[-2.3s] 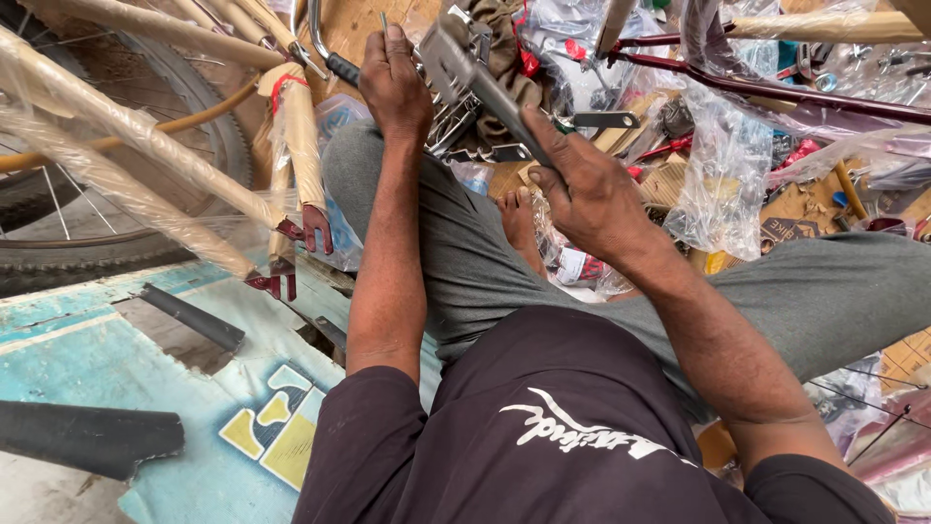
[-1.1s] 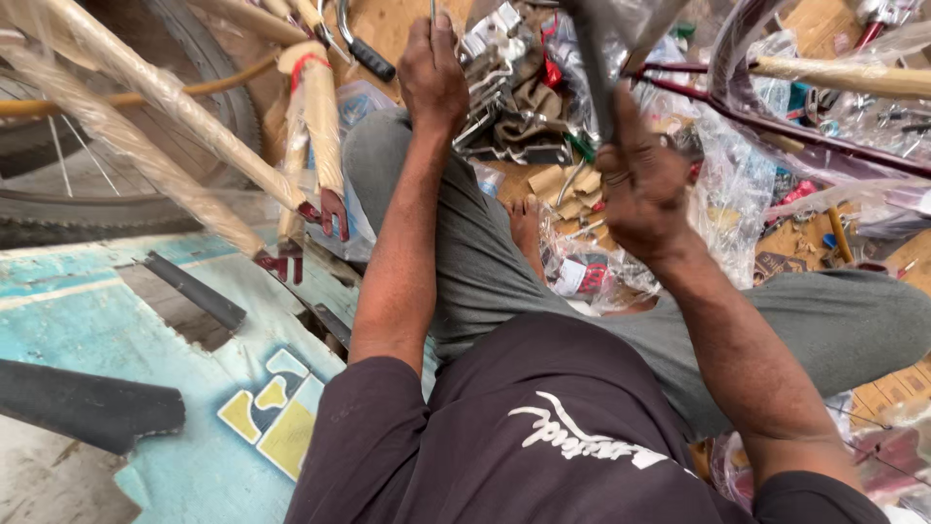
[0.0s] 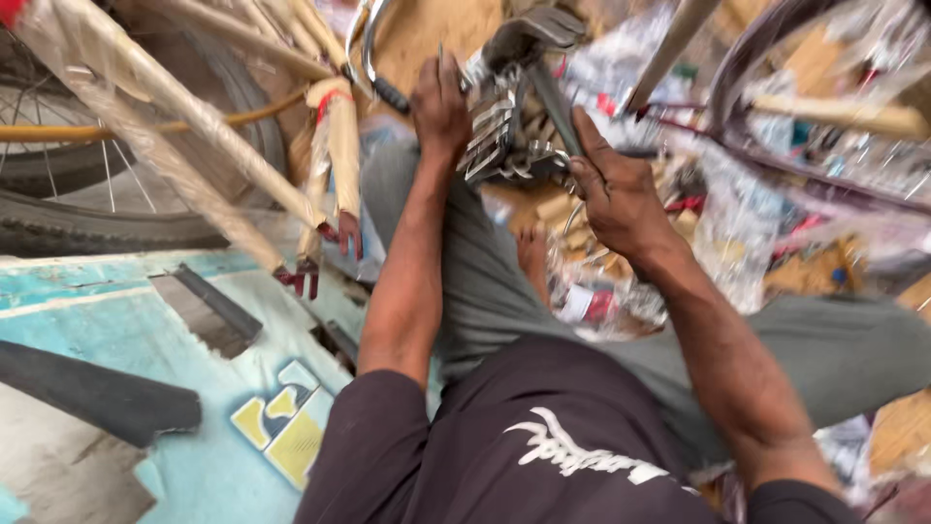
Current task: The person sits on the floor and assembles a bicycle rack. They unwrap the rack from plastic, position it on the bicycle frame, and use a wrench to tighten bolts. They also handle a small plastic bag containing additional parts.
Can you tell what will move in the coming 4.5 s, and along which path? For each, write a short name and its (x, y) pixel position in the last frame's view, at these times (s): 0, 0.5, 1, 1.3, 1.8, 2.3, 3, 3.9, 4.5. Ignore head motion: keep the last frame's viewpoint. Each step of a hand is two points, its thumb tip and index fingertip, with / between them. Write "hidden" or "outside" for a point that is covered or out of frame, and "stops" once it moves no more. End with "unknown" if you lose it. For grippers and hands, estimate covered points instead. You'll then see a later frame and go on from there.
steel claw hammer: (551, 96) (560, 107) (721, 119) (563, 103) (561, 95) (546, 148) (570, 235) (621, 277) (621, 277)
chrome bicycle rack: (495, 128) (497, 116) (490, 118) (498, 130) (509, 127) (499, 148) (614, 141) (629, 219) (759, 333)
left hand: (446, 55)/(454, 71) (445, 61)/(448, 56) (436, 56)/(448, 76) (449, 61)/(457, 75) (454, 59)/(462, 65) (455, 78)/(446, 65) (557, 51)/(568, 83) (581, 160)/(591, 176) (619, 264)/(621, 266)
right hand: (586, 174)/(584, 103) (603, 171)/(610, 139) (633, 180)/(652, 137) (584, 168)/(599, 117) (574, 155)/(588, 101) (552, 192)/(569, 151) (583, 249)/(591, 234) (682, 242)/(692, 215) (701, 254)/(699, 246)

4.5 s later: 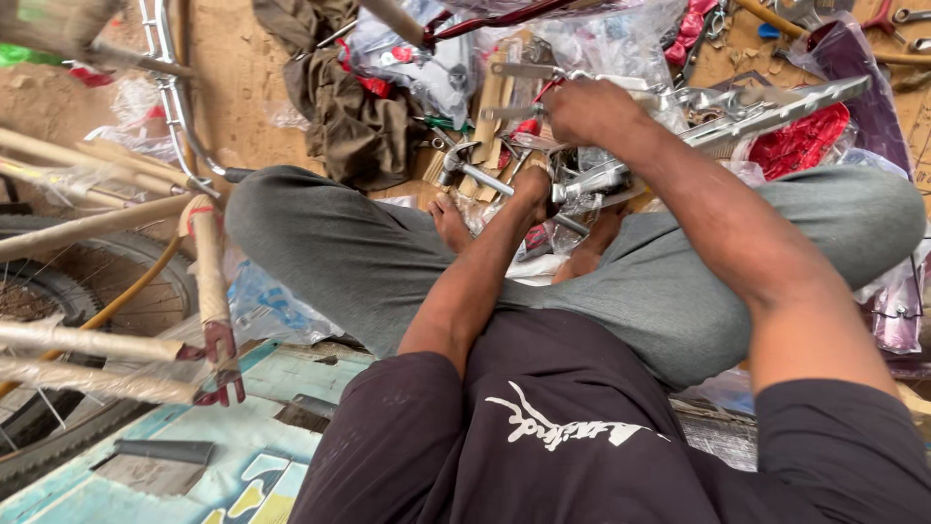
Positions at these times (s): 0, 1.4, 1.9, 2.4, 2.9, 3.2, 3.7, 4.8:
chrome bicycle rack: (684, 138) (547, 76) (560, 79) (555, 64) (556, 62) (555, 60) (553, 57) (547, 60)
left hand: (543, 169)/(545, 170) (503, 65)/(515, 59) (508, 70)/(516, 64) (508, 62)/(513, 53) (510, 59)/(515, 52) (510, 56)/(515, 51) (510, 54)/(516, 51) (495, 61)/(501, 53)
right hand: (562, 120)/(561, 114) (537, 73)/(546, 68) (570, 74)/(585, 75) (550, 48)/(571, 66) (554, 47)/(575, 65) (551, 44)/(571, 63) (545, 50)/(569, 64) (540, 64)/(556, 49)

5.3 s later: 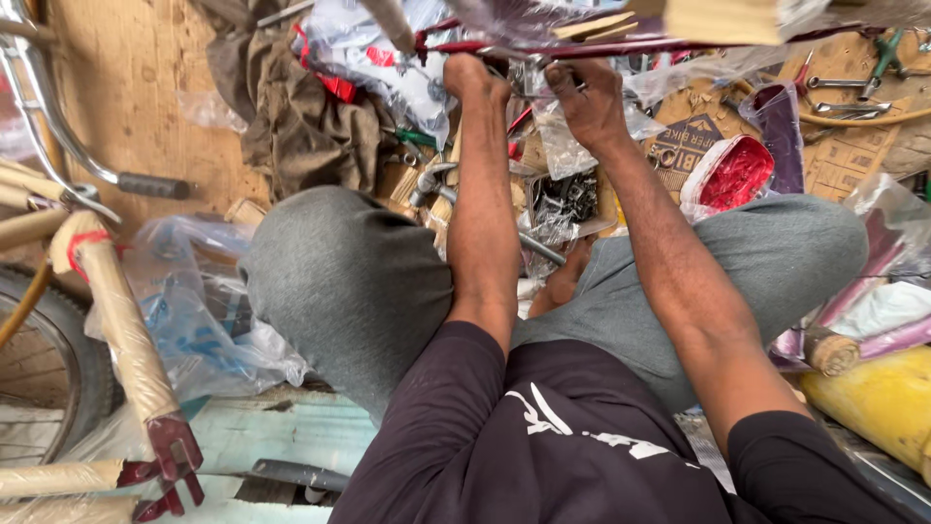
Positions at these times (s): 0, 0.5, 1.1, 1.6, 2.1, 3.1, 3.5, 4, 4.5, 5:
chrome bicycle rack: (531, 73) (521, 82) (650, 112) (622, 166) (558, 223) (497, 214) (474, 178) (498, 181) (436, 151) (485, 119)
left hand: (460, 42)/(469, 35) (459, 45)/(468, 38) (501, 114)/(509, 110) (490, 160)/(500, 171) (424, 222)/(456, 229) (326, 84)/(352, 130) (377, 119)/(390, 165) (363, 148)/(397, 174) (259, 137)/(328, 157) (364, 13)/(407, 62)
right hand: (548, 75)/(554, 83) (540, 77)/(557, 68) (562, 83)/(582, 69) (569, 132)/(591, 130) (556, 183)/(566, 171) (507, 209)/(526, 212) (481, 125)/(486, 102) (603, 99)/(589, 104) (483, 137)/(479, 139) (514, 105)/(510, 107)

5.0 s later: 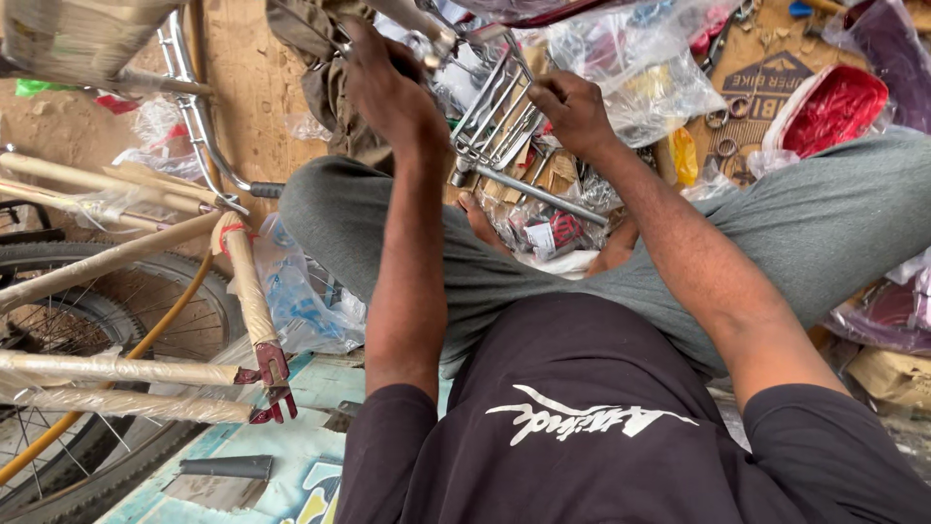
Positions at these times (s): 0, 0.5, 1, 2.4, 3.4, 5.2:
chrome bicycle rack: (492, 105) (466, 88) (466, 99) (428, 95) (422, 77) (489, 126)
large clear plastic bag: (637, 73) (637, 73) (624, 87) (654, 127) (468, 278) (412, 166)
left hand: (354, 41)/(401, 69) (269, 22)/(317, 37) (287, 48)/(345, 79) (506, 118)/(495, 117) (437, 204)/(442, 188) (323, 58)/(357, 71)
right hand: (532, 92)/(538, 97) (684, 77)/(706, 61) (666, 98)/(670, 89) (718, 46)/(729, 53) (524, 108)/(517, 113) (434, 14)/(445, 15)

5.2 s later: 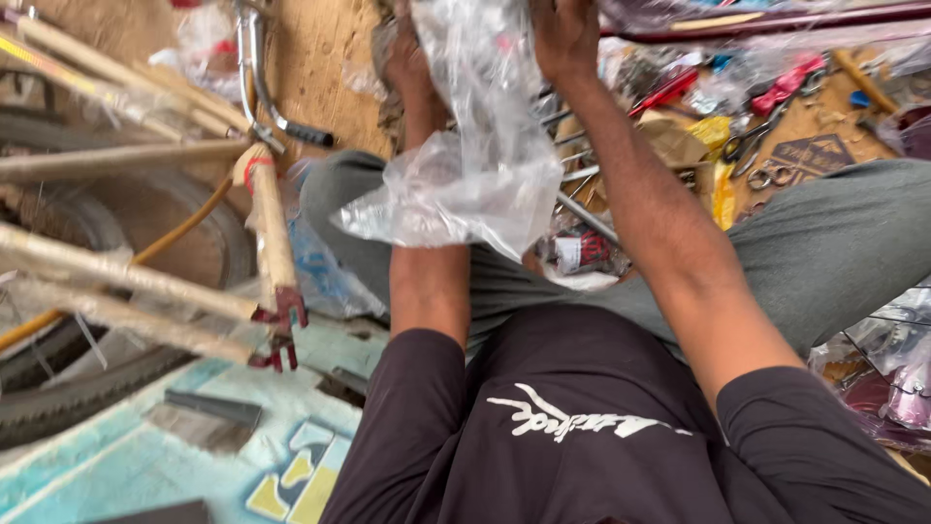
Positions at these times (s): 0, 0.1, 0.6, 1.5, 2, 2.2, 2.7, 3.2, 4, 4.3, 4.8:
chrome bicycle rack: (550, 124) (537, 129) (586, 141) (589, 140) (576, 128) (561, 126) (565, 121) (573, 132) (628, 300) (678, 348) (797, 371)
large clear plastic bag: (473, 146) (471, 172) (561, 278) (560, 245) (515, 101) (501, 97) (509, 92) (493, 71) (621, 243) (666, 322) (798, 355)
left hand: (401, 0)/(431, 25) (407, 5)/(439, 30) (520, 124)/(540, 138) (522, 138)/(516, 169) (558, 200)/(545, 198) (557, 205)/(544, 203) (497, 136)/(502, 138) (560, 151)/(538, 173) (589, 298)/(580, 292) (620, 407)/(607, 399) (683, 440)/(683, 425)
right hand: outside (542, 4)/(550, 9) (644, 57)/(642, 65) (634, 80)/(645, 87) (661, 131)/(657, 130) (652, 142)/(661, 143) (650, 161)/(648, 151) (597, 103)/(602, 110) (689, 334)/(718, 271) (710, 476)/(770, 393) (739, 512)/(815, 472)

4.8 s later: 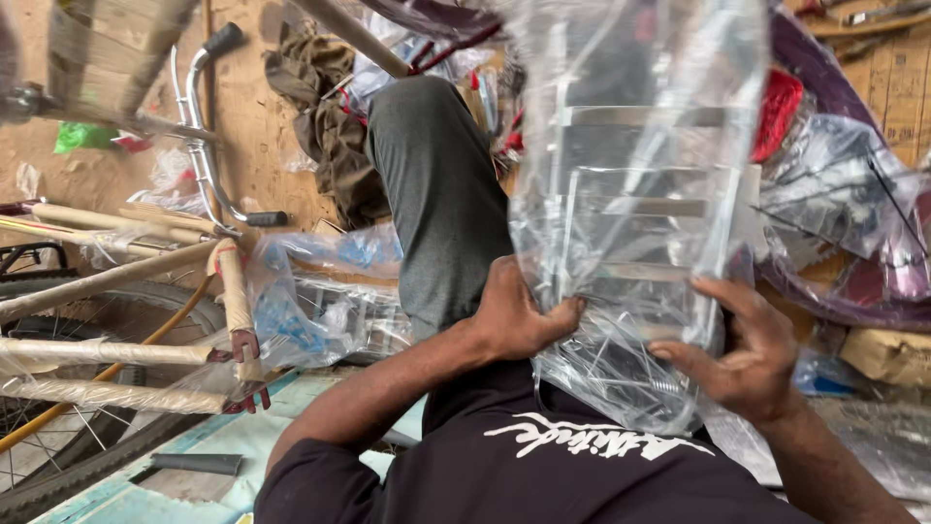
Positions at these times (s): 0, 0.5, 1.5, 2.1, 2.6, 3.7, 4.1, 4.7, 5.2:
chrome bicycle rack: (640, 204) (585, 126) (523, 78) outside (543, 37) (546, 55) (543, 65) (530, 98) (531, 85)
large clear plastic bag: (633, 189) (585, 111) (519, 60) outside (542, 42) (549, 63) (540, 80) (515, 125) (525, 104)
left hand: (575, 300)/(576, 291) (523, 214)/(518, 195) outside outside outside outside/(503, 11) outside/(498, 28) (526, 24)/(490, 54) outside/(545, 8)
right hand: (662, 355)/(700, 286) (601, 223)/(645, 182) outside outside outside outside (600, 51)/outside (588, 128)/(610, 49) (582, 60)/(602, 18)

